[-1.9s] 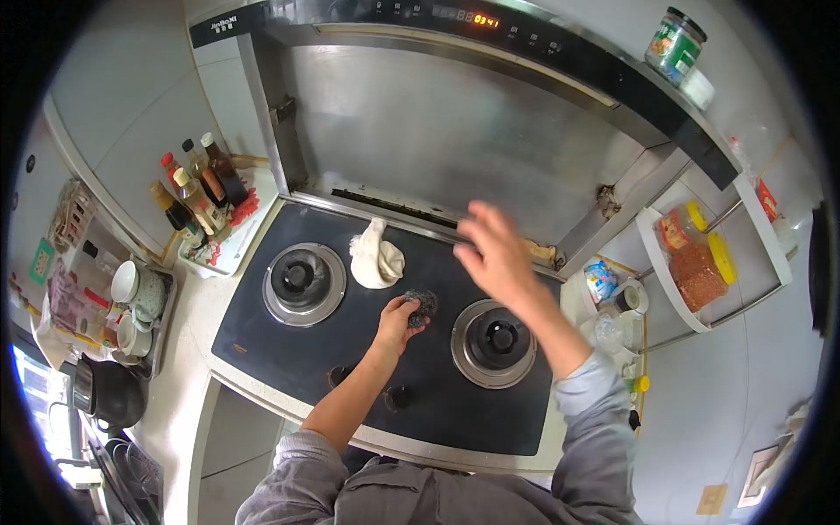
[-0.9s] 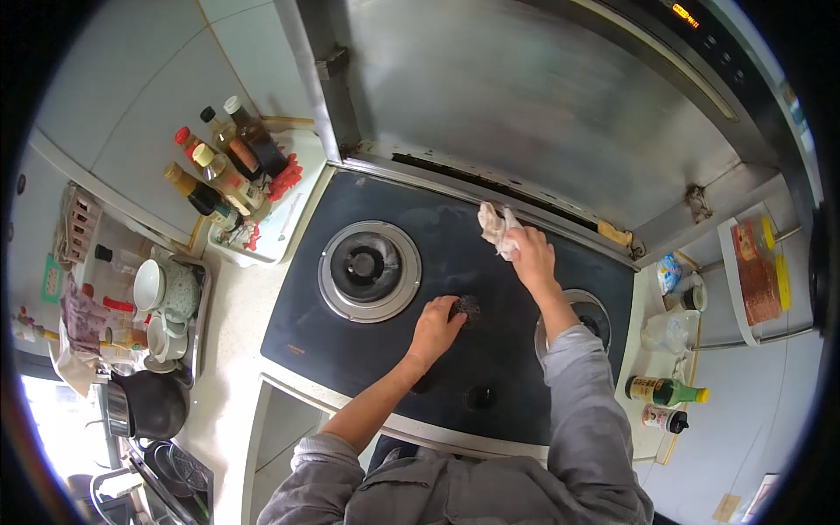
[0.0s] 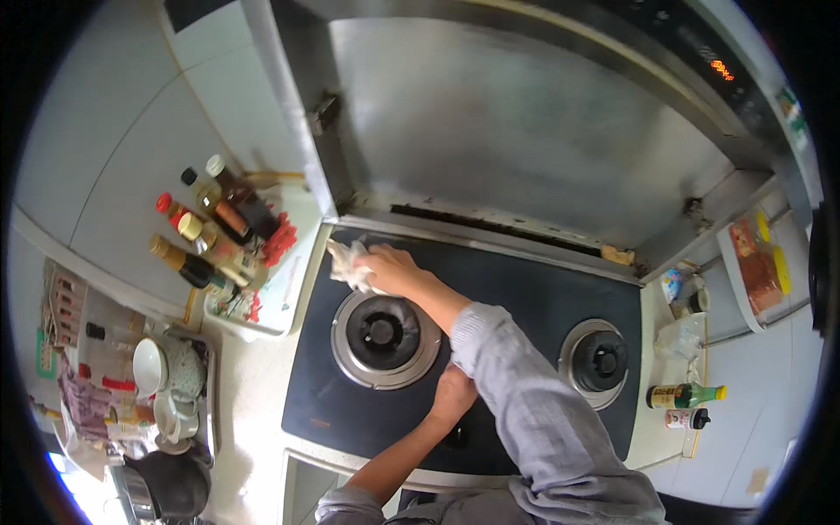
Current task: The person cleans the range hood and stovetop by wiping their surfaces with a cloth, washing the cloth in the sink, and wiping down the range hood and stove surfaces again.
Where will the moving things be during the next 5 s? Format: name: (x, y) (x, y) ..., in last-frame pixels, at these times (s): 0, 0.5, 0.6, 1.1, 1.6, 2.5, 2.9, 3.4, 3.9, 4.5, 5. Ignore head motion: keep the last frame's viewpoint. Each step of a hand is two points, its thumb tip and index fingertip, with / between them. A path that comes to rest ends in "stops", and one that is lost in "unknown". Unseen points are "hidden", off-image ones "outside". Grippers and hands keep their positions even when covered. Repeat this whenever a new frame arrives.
white cleaning cloth: (352, 265) (713, 212) (772, 233) hidden hidden hidden outside outside hidden outside hidden
left hand: (480, 374)/(477, 355) (511, 327)/(511, 301) (517, 317)/(517, 289) outside unknown
right hand: (367, 281)/(355, 269) (717, 220)/(732, 214) (775, 239)/(789, 242) unknown

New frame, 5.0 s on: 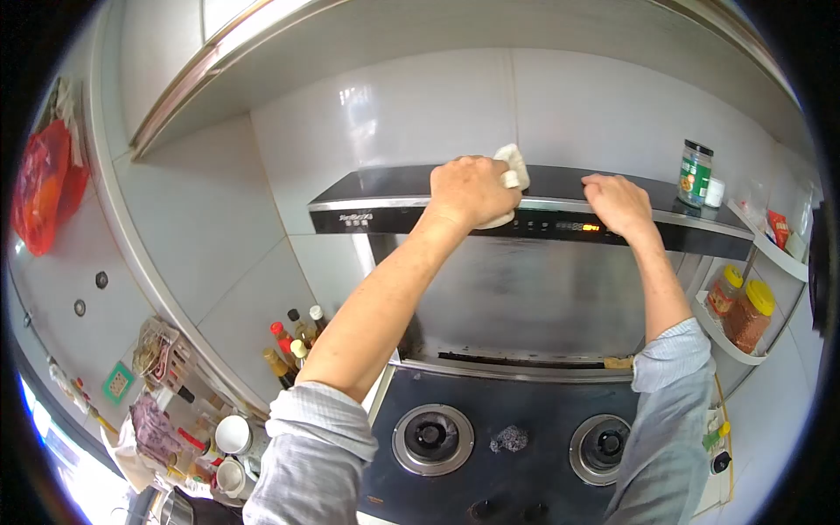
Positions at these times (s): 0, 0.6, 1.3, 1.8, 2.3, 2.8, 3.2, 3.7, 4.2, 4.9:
white cleaning cloth: (507, 181) (333, 182) (650, 101) (398, 41) (646, 58) (354, 65) (666, 69) (385, 61) (590, 60) (468, 213)
left hand: (505, 192)/(490, 184) (353, 197)/(338, 183) (503, 73)/(486, 24) (235, 80)/(241, 28) (333, 2)/outside (329, 2)/outside (322, 3)/(299, 5) (313, 7)/(296, 6) (322, 3)/(299, 9) (337, 203)/(335, 172)
right hand: (594, 188)/(588, 185) (592, 186)/(585, 186) (666, 89)/(660, 86) (398, 19)/(425, 15) (627, 47)/(681, 64) (368, 42)/(399, 33) (646, 49)/(687, 62) (376, 39)/(377, 38) (547, 33)/(589, 51) (507, 235)/(471, 164)

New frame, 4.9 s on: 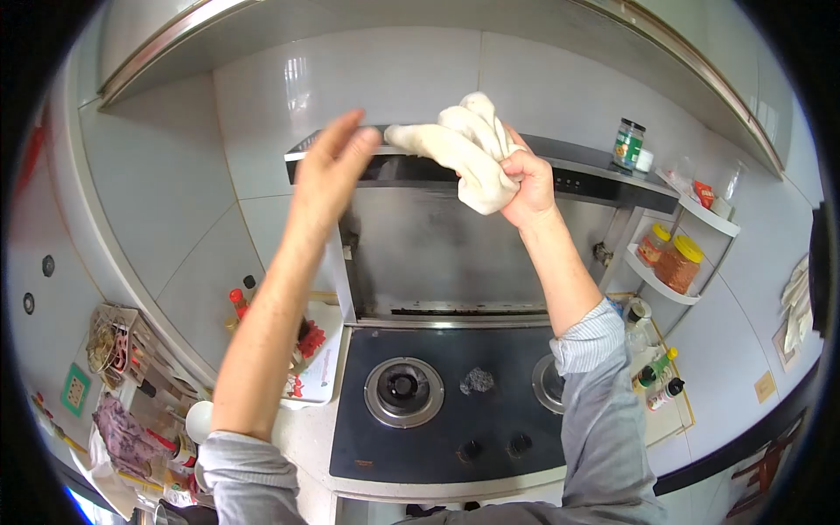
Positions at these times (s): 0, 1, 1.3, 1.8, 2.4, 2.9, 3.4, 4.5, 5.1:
white cleaning cloth: (472, 151) (582, 163) (613, 171) (609, 126) (556, 137) (603, 152) stops
glass jar with green label and black lid: (629, 144) (629, 144) (628, 143) (619, 140) (645, 165) (659, 194) (665, 240) (619, 298) (690, 255)
left hand: (375, 130)/(356, 111) (574, 141)/(563, 129) (623, 173)/(609, 146) (620, 123)/(600, 103) (562, 138)/(551, 119) (624, 160)/(607, 145) (622, 156)/(601, 146) (627, 160)/(606, 151) (620, 155)/(605, 146)
right hand: (507, 166)/(473, 115) (601, 161)/(598, 157) (625, 140)/(651, 124) (617, 156)/(631, 125) (641, 169)/(646, 147) (672, 182)/(652, 175) (670, 232)/(663, 221) (614, 302)/(619, 281) (682, 254)/(694, 236)

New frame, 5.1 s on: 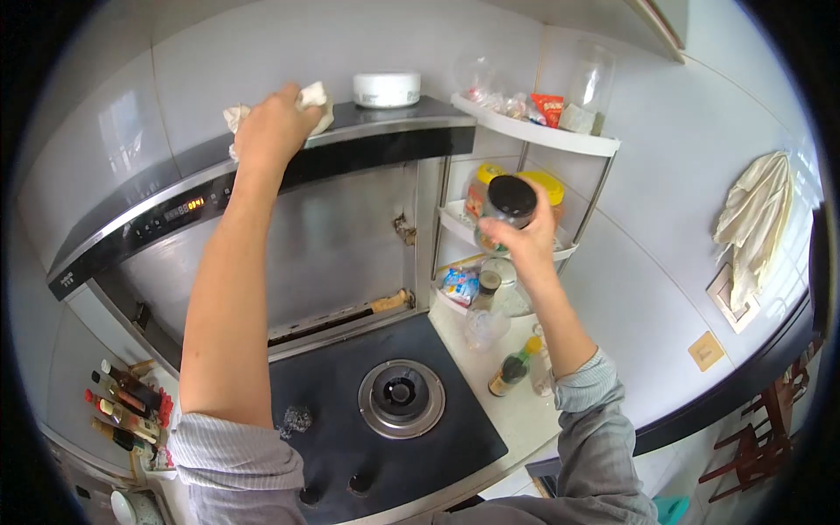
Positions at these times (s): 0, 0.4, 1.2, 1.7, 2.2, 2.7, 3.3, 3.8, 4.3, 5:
white cleaning cloth: (291, 113) (292, 111) (294, 109) (299, 111) (290, 98) (320, 92) (235, 77) (394, 13) (313, 57) (364, 91)
glass jar with green label and black lid: (505, 215) (515, 182) (421, 337) (428, 337) stops
round white container: (386, 89) (386, 89) (386, 89) (386, 89) (345, 96) (351, 90) (323, 98) (330, 96) (335, 97) (297, 101)
left hand: (315, 106)/(296, 102) (318, 103)/(296, 98) (321, 107)/(291, 97) (311, 109)/(296, 99) (291, 91)/(275, 88) (336, 104)/(318, 74) (247, 82)/(218, 74) (345, 96)/(297, 49) (342, 109)/(278, 56) (301, 106)/(284, 93)
right hand: (483, 220)/(514, 179) (497, 187)/(512, 151) (424, 350)/(409, 323) (416, 183)/(419, 184) (349, 112)/(353, 75) (334, 120)/(328, 79) (335, 86)/(342, 59) (363, 22)/(374, 10) (304, 76)/(308, 68) (360, 102)/(361, 98)

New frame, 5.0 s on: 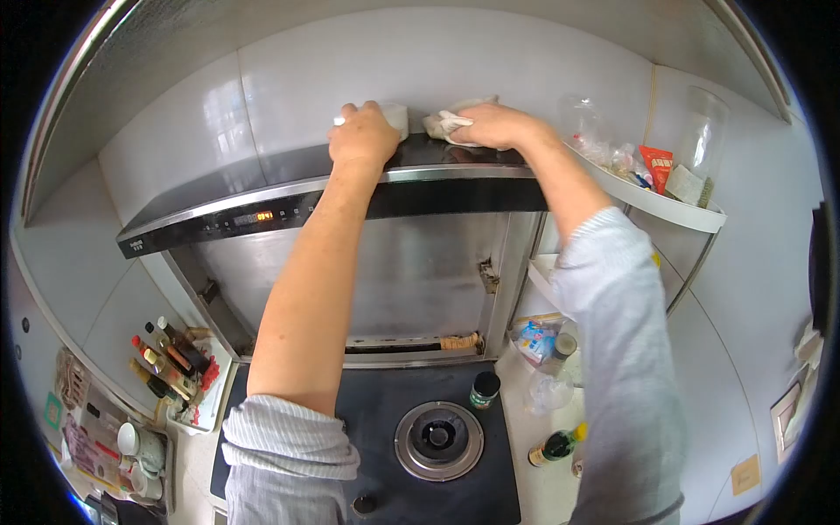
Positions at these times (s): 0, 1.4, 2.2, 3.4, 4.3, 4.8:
white cleaning cloth: (457, 123) (532, 235) (527, 256) (471, 240) (512, 308) (504, 324)
round white container: (385, 125) (437, 131) (446, 141) (446, 141) hidden hidden
left hand: (388, 131)/(372, 114) (443, 141)/(426, 99) (436, 139)/(423, 103) (427, 140)/(419, 109) (461, 330)/(457, 313) (454, 350)/(452, 347)
right hand: (451, 135)/(455, 130) (502, 237)/(520, 214) (498, 272)/(511, 257) (449, 255)/(470, 240) (503, 319)/(511, 314) (488, 330)/(499, 328)

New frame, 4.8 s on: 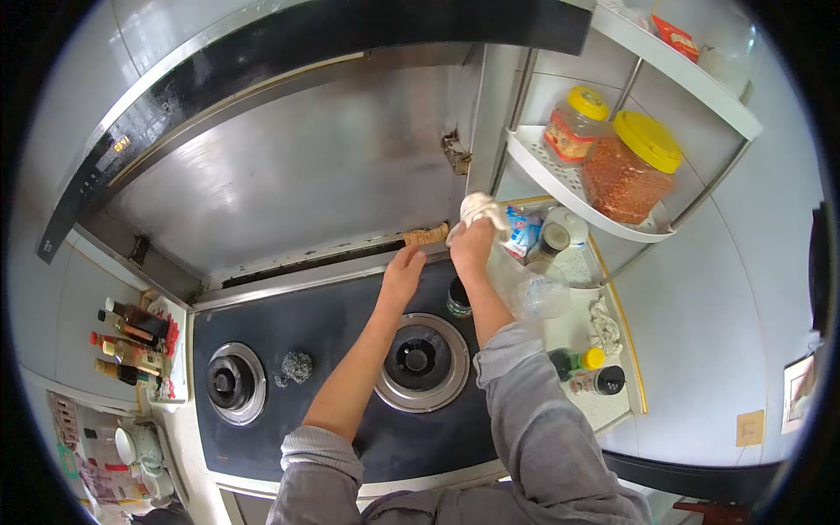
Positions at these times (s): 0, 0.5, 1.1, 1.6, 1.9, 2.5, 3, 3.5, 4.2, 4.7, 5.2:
white cleaning cloth: (480, 214) (485, 186) (359, 257) (348, 240) (363, 140) (378, 201) (394, 92) (258, 134) (143, 209) (306, 165) (225, 204)
left hand: (420, 252)/(418, 247) (416, 257)/(413, 252) (351, 229)/(357, 237) (327, 210)/(334, 218) (338, 148)/(340, 128) (357, 217)/(362, 206) (355, 124)/(362, 94) (229, 165)/(236, 147) (126, 224)/(118, 207) (296, 195)/(300, 166) (202, 219)/(192, 196)
right hand: (460, 222)/(474, 218) (466, 188)/(486, 189) (379, 231)/(379, 234) (360, 223)/(362, 226) (401, 130)/(412, 122) (388, 208)/(408, 188) (426, 109)/(439, 87) (271, 141)/(279, 115) (152, 221)/(151, 218) (325, 186)/(322, 178) (262, 194)/(244, 184)

